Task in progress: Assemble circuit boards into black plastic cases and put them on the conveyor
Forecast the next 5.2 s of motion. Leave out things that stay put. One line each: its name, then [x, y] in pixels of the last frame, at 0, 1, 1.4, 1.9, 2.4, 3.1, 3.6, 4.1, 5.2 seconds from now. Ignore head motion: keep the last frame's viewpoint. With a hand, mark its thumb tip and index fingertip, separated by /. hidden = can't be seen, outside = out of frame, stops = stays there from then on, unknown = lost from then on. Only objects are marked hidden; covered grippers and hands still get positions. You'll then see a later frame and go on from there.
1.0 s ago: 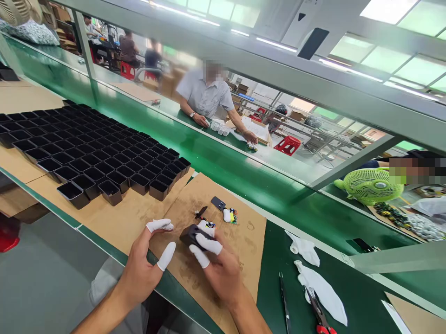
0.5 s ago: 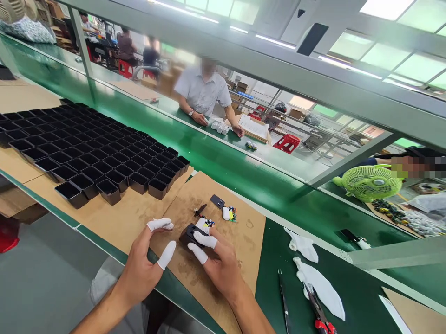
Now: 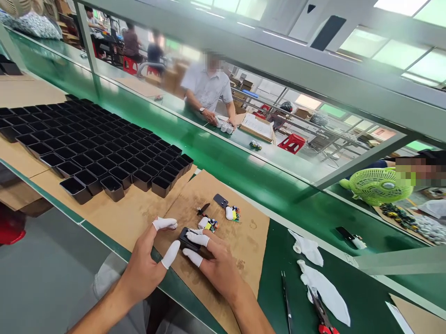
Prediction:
left hand: [173, 239]/[173, 226] [175, 241]/[176, 229] [176, 239]/[179, 231] [177, 241]/[180, 231] [178, 242]/[179, 232] [178, 243]/[178, 229] [179, 243]/[177, 229] [181, 249]/[182, 226] [172, 236]/[171, 224]
right hand: [185, 250]/[181, 239] [191, 244]/[185, 240] [191, 244]/[187, 236] [192, 245]/[189, 240] [193, 245]/[188, 236] [189, 244]/[183, 240] [191, 243]/[187, 235] [196, 244]/[201, 216] [187, 245]/[183, 236]

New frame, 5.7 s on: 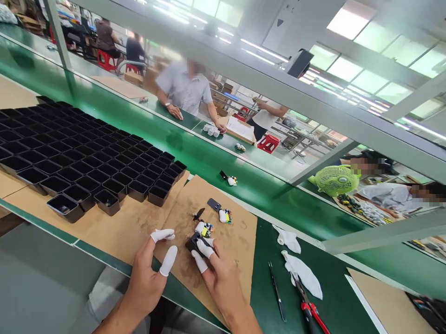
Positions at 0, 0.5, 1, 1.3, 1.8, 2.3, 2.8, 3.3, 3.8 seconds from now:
black plastic case: [196, 244] [197, 252] [193, 256] [193, 257] [210, 269] [204, 269] [256, 283] [243, 178] [230, 173]
left hand: [172, 247]/[171, 234] [172, 247]/[172, 236] [182, 262]/[194, 247] [182, 265]/[196, 251] [178, 249]/[181, 231] [175, 248]/[177, 232] [174, 249]/[173, 233] [175, 248]/[182, 234] unknown
right hand: [200, 254]/[193, 245] [197, 263]/[190, 251] [196, 263]/[192, 248] [195, 264]/[190, 256] [206, 275]/[205, 258] [210, 273]/[211, 257] [267, 291]/[245, 269] [242, 172]/[246, 170] [225, 194]/[228, 189]

